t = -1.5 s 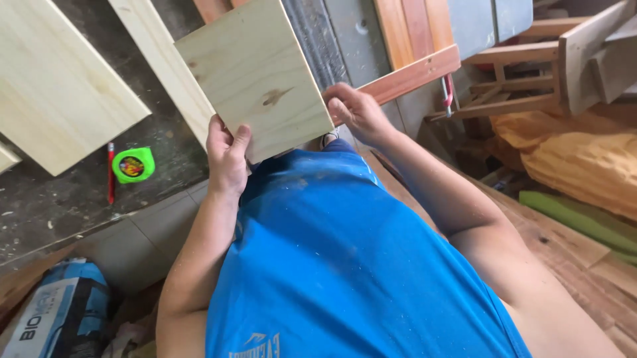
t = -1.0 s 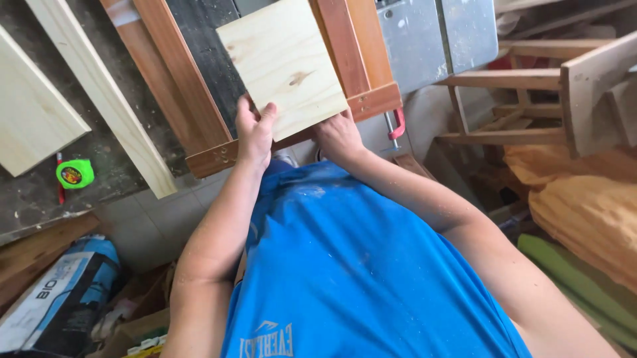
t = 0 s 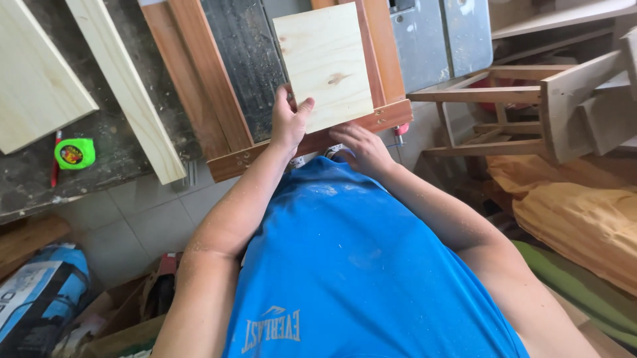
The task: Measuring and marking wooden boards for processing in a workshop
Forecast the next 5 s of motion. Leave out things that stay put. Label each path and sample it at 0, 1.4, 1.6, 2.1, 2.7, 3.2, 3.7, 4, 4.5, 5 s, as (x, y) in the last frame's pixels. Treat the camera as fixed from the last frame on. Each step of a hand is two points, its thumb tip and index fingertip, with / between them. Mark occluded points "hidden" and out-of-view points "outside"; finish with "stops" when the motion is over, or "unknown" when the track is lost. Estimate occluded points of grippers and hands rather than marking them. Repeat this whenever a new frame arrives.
wide pine board with a knot: (324, 68) (386, 60) (386, 57) (385, 55) (392, 54) (393, 56) (391, 45) (390, 38) (391, 36) (391, 26)
reddish wooden saw sled: (313, 142) (317, 135) (317, 135) (317, 135) (317, 135) (317, 135) (317, 135) (317, 135) (317, 135) (313, 118)
left hand: (310, 97)/(297, 85) (388, 116)/(378, 79) (393, 124)/(386, 80) (387, 136)/(389, 80) (380, 135)/(391, 82) (373, 137)/(382, 89) (371, 125)/(380, 80) (373, 121)/(382, 76) (374, 118)/(381, 73) (376, 108)/(381, 66)
right hand: (334, 153)/(331, 137) (422, 91)/(430, 64) (423, 92)/(426, 68) (422, 95)/(427, 67) (415, 111)/(418, 84) (395, 128)/(384, 110) (391, 122)/(377, 105) (390, 121)/(377, 104) (389, 118)/(379, 101) (385, 109)/(377, 91)

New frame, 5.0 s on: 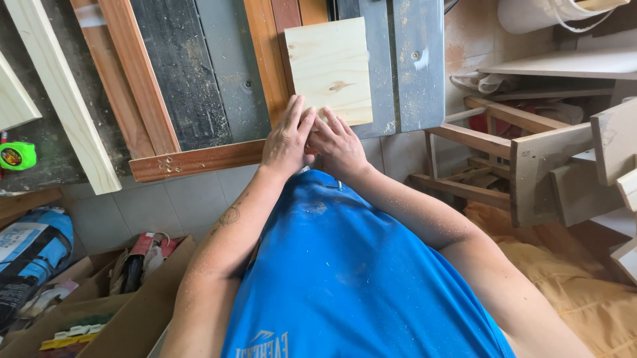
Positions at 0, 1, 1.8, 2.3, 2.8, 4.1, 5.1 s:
wide pine board with a knot: (328, 72) (326, 70) (324, 59) (325, 51) (327, 41) (333, 32) (328, 25)
reddish wooden saw sled: (234, 156) (229, 154) (224, 144) (221, 132) (217, 121) (209, 89) (212, 76)
left hand: (310, 150)/(314, 111) (301, 142)/(311, 104) (303, 135)/(309, 94) (305, 125)/(310, 80) (304, 112)/(309, 67) (303, 67)/(303, 33) (304, 82)/(300, 18)
right hand: (318, 153)/(305, 137) (309, 135)/(302, 120) (310, 130)/(302, 113) (311, 123)/(299, 90) (312, 112)/(298, 77) (308, 79)/(296, 47) (365, 31)/(366, 15)

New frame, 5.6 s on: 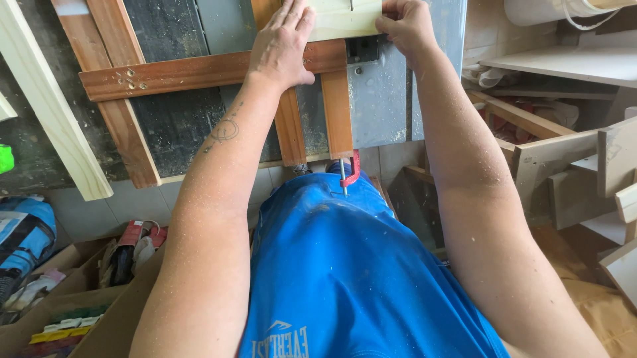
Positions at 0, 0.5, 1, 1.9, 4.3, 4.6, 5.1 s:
wide pine board with a knot: (341, 17) (338, 11) (334, 6) outside outside (164, 100) (269, 181)
short narrow pine strip: hidden hidden hidden outside (466, 86) (521, 82) (581, 66)
reddish wooden saw sled: (213, 70) (210, 65) (207, 60) (201, 37) (217, 28) stops
left hand: (310, 77)/(311, 9) (310, 74)/(310, 2) (309, 70)/outside (305, 49)/outside outside (110, 58)/(104, 52) (228, 153)/(222, 134)
right hand: (378, 23)/(370, 13) (378, 17)/(370, 7) (377, 11)/(369, 3) outside (448, 131)/(448, 122) (498, 124)/(497, 115) (550, 104)/(547, 97)

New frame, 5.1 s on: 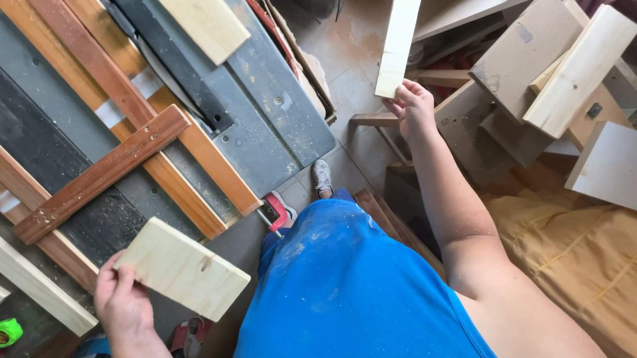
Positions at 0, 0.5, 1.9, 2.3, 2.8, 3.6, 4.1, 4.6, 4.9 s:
wide pine board with a knot: (183, 268) (220, 273) outside outside outside outside outside outside outside
long narrow pine plank: (40, 285) (40, 285) (40, 285) (40, 285) (40, 285) (40, 285) (40, 285) (40, 285) (15, 262)
reddish wooden saw sled: (104, 174) (104, 174) (112, 188) (111, 197) (165, 259) stops
left hand: (127, 266)/(122, 253) (165, 272)/(158, 261) outside outside outside outside outside outside outside
right hand: (396, 86)/(394, 80) (442, 8)/(443, 12) (101, 235)/(69, 206) (95, 240)/(67, 209) (157, 275)/(144, 269) outside outside/(46, 345) (49, 327)/(46, 301) (54, 311)/(44, 286)

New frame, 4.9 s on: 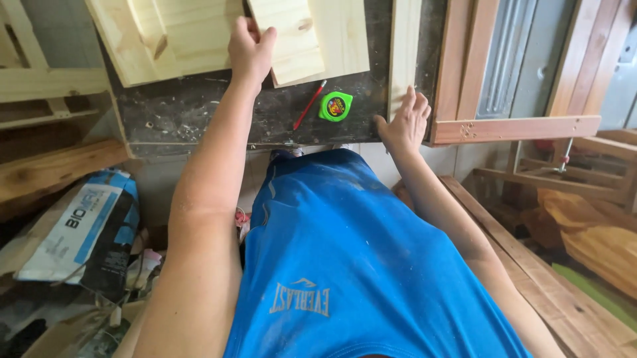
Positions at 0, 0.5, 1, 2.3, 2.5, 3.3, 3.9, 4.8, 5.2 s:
wide pine board with a knot: (289, 35) (272, 59) (314, 74) (299, 67) stops
long narrow pine plank: (405, 45) (418, 56) (397, 24) (371, 21) (373, 22) (378, 24) stops
red pencil: (310, 104) (310, 104) (310, 104) (310, 104) (310, 104) (310, 104) (310, 104) (302, 115) (261, 138)
left hand: (271, 30)/(262, 30) (245, 59)/(245, 50) (305, 59)/(314, 47) (264, 70)/(247, 44) (267, 68)/(248, 42) (265, 69)/(250, 41) (265, 68)/(249, 41) (313, 130)/(290, 125) (270, 147)/(270, 151)
right hand: (375, 117)/(412, 87) (411, 118)/(431, 102) (423, 54)/(437, 22) (300, 105)/(287, 46) (296, 101)/(288, 40) (291, 107)/(287, 39) (298, 98)/(291, 36) (296, 87)/(289, 33) (295, 91)/(289, 34)

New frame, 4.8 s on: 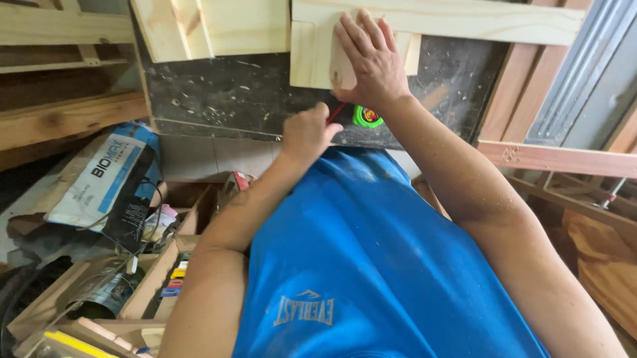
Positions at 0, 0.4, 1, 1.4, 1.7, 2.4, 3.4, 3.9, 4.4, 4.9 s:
long narrow pine plank: (438, 18) (438, 18) (438, 18) (438, 18) (438, 18) (438, 18) (438, 18) (432, 21) (472, 129) (563, 188)
red pencil: (334, 112) (289, 134) (275, 45) (358, 15) (397, 14) (393, 18) (274, 28) (251, 60) (252, 91) (252, 91)
left hand: (344, 129)/(321, 121) (296, 143)/(296, 149) (288, 33)/(293, 35) (389, 19)/(394, 25) (414, 34)/(416, 33) (411, 33)/(413, 34) (306, 45)/(297, 63) (287, 80)/(274, 74) (407, 122)/(426, 94) (511, 189)/(547, 171)
right hand: (334, 84)/(336, 24) (332, 87)/(337, 24) (332, 92)/(339, 25) (334, 89)/(338, 32) (333, 94)/(338, 43) (332, 87)/(335, 42) (338, 98)/(340, 28) (449, 38)/(451, 6) (503, 150)/(516, 123) (620, 234)/outside

